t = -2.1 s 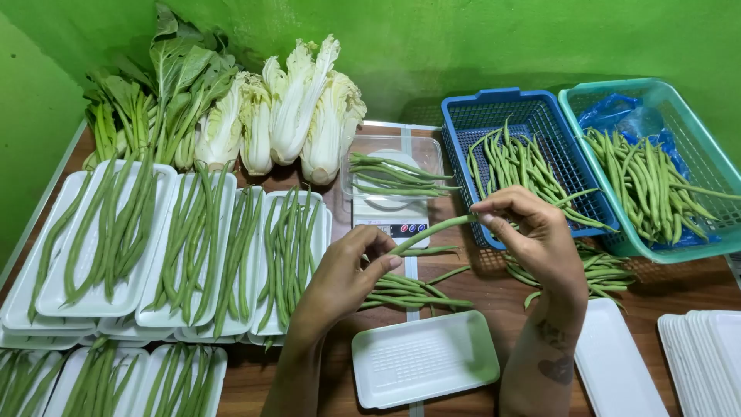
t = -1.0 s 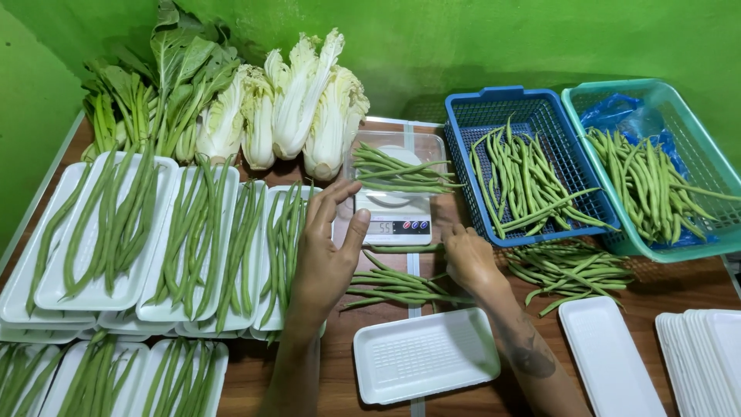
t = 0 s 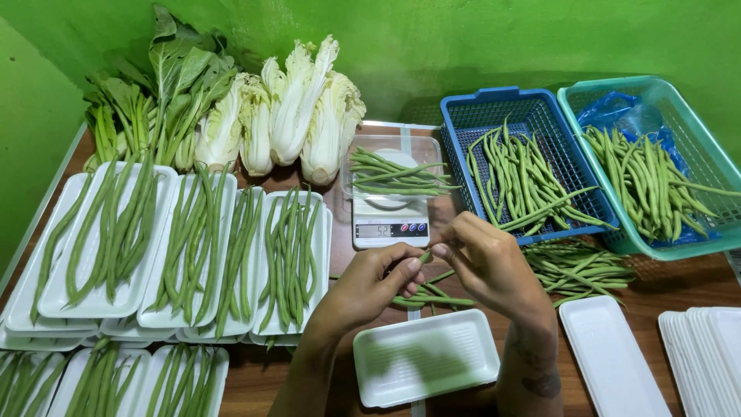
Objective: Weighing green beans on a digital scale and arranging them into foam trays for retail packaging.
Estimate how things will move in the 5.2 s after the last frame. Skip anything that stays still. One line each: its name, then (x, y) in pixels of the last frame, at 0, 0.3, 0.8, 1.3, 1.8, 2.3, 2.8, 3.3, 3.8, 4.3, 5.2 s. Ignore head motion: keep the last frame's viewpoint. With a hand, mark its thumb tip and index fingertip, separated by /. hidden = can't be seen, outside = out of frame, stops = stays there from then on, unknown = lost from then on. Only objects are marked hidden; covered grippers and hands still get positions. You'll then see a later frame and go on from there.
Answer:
single green bean: (421, 256) (441, 239) (412, 195) (400, 186) hidden hidden hidden hidden hidden hidden hidden
short green bean: hidden hidden hidden hidden hidden hidden hidden (417, 225) (418, 171) hidden hidden
small loose bunch of green beans: (421, 295) (421, 295) (421, 295) (421, 295) (421, 295) (421, 295) (421, 295) (421, 295) (421, 295) (421, 295) (405, 289)
left hand: (417, 261)/(430, 261) (399, 265)/(411, 257) (350, 216)/(351, 203) (346, 214)/(341, 195) (355, 219)/(353, 199) (360, 228)/(358, 207) (358, 223)/(358, 203) (389, 229)/(386, 204) (373, 227)/(369, 203) (366, 230)/(362, 203) (390, 305)/(401, 274)
right hand: (435, 249)/(435, 251) (496, 210)/(490, 212) (465, 202)/(465, 196) (454, 189)/(454, 174) (409, 284)/(404, 275) (399, 285)/(400, 278) (410, 281)/(402, 271) (415, 230)/(414, 220) (414, 178)/(411, 164) (590, 214)/(596, 210) (407, 307)/(411, 277)

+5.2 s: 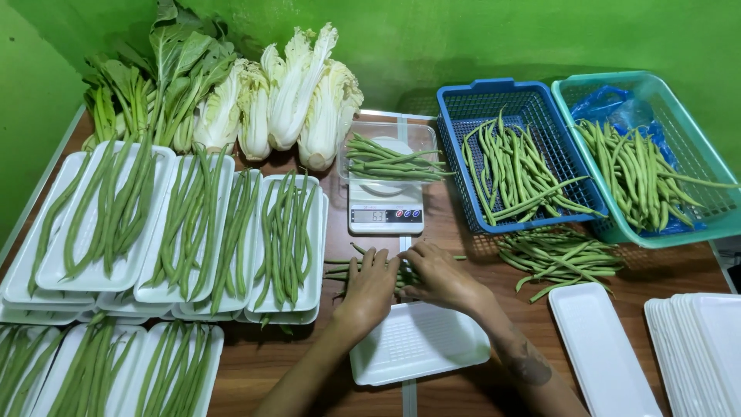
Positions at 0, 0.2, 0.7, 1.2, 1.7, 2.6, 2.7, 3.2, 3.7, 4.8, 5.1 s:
thick bunch of green beans: (394, 162) (394, 162) (394, 162) (394, 162) (382, 161) (418, 254) (417, 285) (413, 298) stops
small loose bunch of green beans: (401, 273) (399, 274) (395, 260) stops
white foam tray: (418, 341) (420, 340) (421, 343) (413, 318) (413, 316) (413, 316) (413, 316) (405, 298) stops
left hand: (386, 292)/(397, 262) (378, 282)/(393, 261) (421, 304)/(418, 264) (438, 355)/(428, 282) (396, 228)/(380, 184) (391, 231)/(382, 213) (445, 287)/(425, 244) (433, 334)/(417, 273) (441, 335)/(427, 287) (443, 332)/(414, 274) (443, 332)/(421, 277)
right hand: (402, 292)/(406, 264) (412, 293)/(406, 264) (446, 268)/(441, 247) (421, 217)/(423, 201) (392, 184)/(393, 160) (440, 279)/(423, 251) (433, 308)/(422, 280) (437, 302)/(427, 288) (431, 301)/(423, 279) (428, 276)/(424, 273) (435, 281)/(432, 274)

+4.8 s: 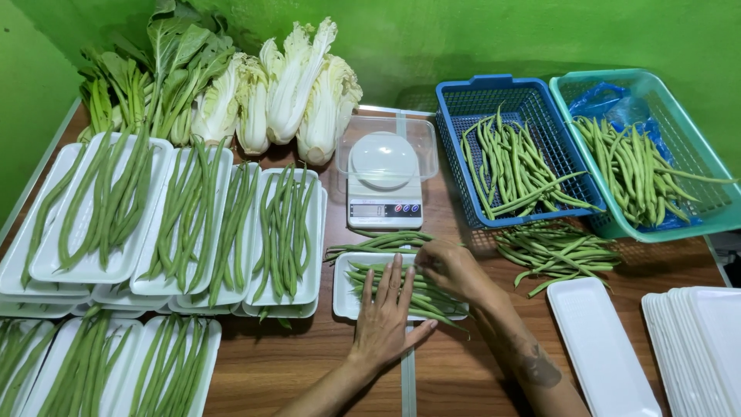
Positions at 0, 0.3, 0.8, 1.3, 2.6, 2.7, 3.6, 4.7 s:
left hand: (439, 323)/(410, 266) (439, 323)/(417, 268) (439, 322)/(418, 269) (434, 314)/(410, 265) stops
right hand: (425, 269)/(420, 266) (431, 273)/(428, 266) (422, 273)/(419, 268) (440, 288)/(433, 286) (437, 275)/(437, 274) (444, 279)/(439, 279) (390, 267)/(381, 246) (451, 259)/(446, 255)

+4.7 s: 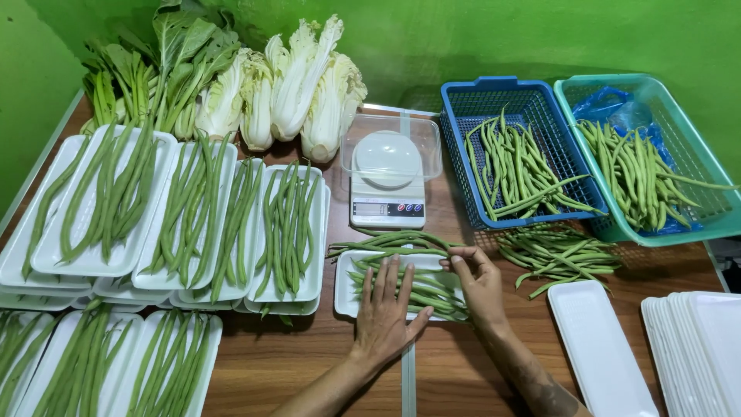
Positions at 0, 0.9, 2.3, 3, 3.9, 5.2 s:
left hand: (433, 309)/(412, 262) (433, 309)/(415, 262) (433, 309)/(419, 263) (433, 309)/(412, 262) (416, 300)/(416, 260) (418, 302)/(423, 267)
right hand: (454, 258)/(449, 254) (438, 295)/(441, 289) (432, 289)/(434, 281) (439, 284)/(442, 278) (431, 304)/(430, 290) (438, 304)/(436, 305)

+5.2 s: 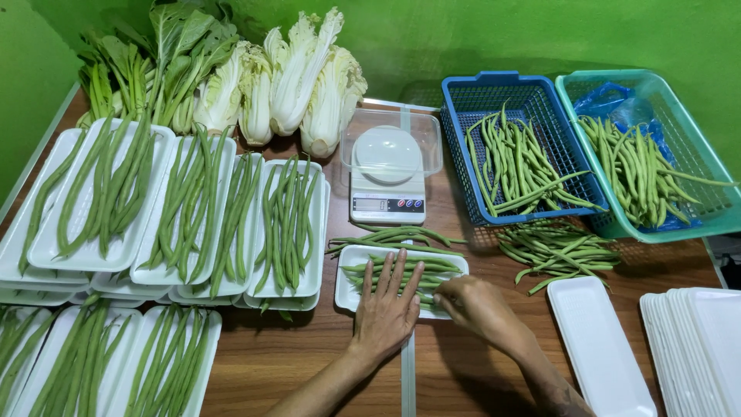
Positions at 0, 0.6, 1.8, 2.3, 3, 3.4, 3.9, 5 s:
thick bunch of green beans: (405, 279) (405, 278) (406, 282) (406, 281) (404, 283) (405, 280) (412, 282) (413, 297)
white foam tray: (402, 281) (402, 281) (402, 281) (402, 281) (402, 281) (402, 281) (402, 281) (411, 299)
left hand: (418, 297)/(424, 262) (415, 296)/(416, 258) (416, 296)/(419, 261) (433, 284)/(430, 246) (432, 291)/(431, 260) (422, 282)/(417, 247) (405, 264)/(407, 239) (427, 343)/(434, 269)
right hand: (438, 299)/(436, 300) (420, 302)/(424, 302) (468, 294)/(468, 284) (454, 304)/(457, 299) (437, 292)/(443, 283) (423, 298)/(421, 262) (463, 273)/(453, 242) (470, 276)/(475, 264)

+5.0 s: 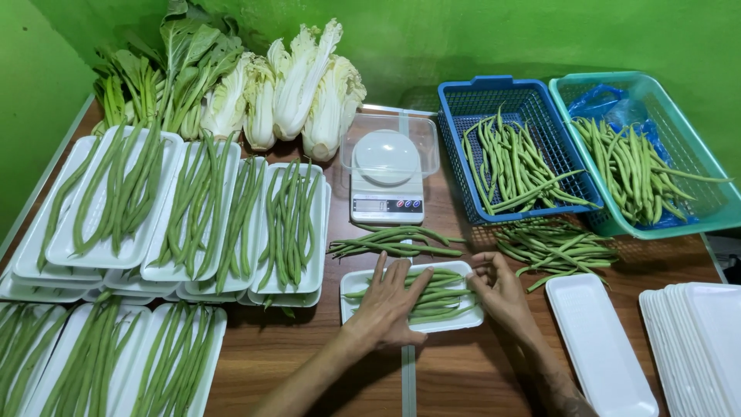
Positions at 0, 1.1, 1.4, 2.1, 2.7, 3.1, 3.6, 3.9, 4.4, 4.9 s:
thick bunch of green beans: (412, 295) (317, 213) (277, 202) (256, 200) stops
white foam tray: (411, 298) (315, 219) (277, 208) (257, 208) stops
white foam tray: (601, 346) (601, 346) (601, 346) (601, 346) (601, 346) (601, 346) (601, 346) (601, 346) (599, 347) (609, 322)
left hand: (427, 341)/(432, 269) (241, 228)/(235, 203) (227, 228)/(219, 219) (221, 223)/(218, 218) (222, 219)/(221, 207) (301, 209)/(287, 177) (310, 220)/(291, 183) (321, 216)/(295, 178) (402, 219)/(386, 166) (397, 213)/(379, 163)
right hand: (469, 275)/(473, 264) (359, 186)/(348, 184) (311, 172)/(306, 175) (283, 168)/(288, 167) (291, 180)/(303, 160) (328, 260)/(337, 230) (320, 253)/(324, 225) (358, 265)/(368, 223) (552, 326)/(593, 307) (562, 317)/(609, 285)

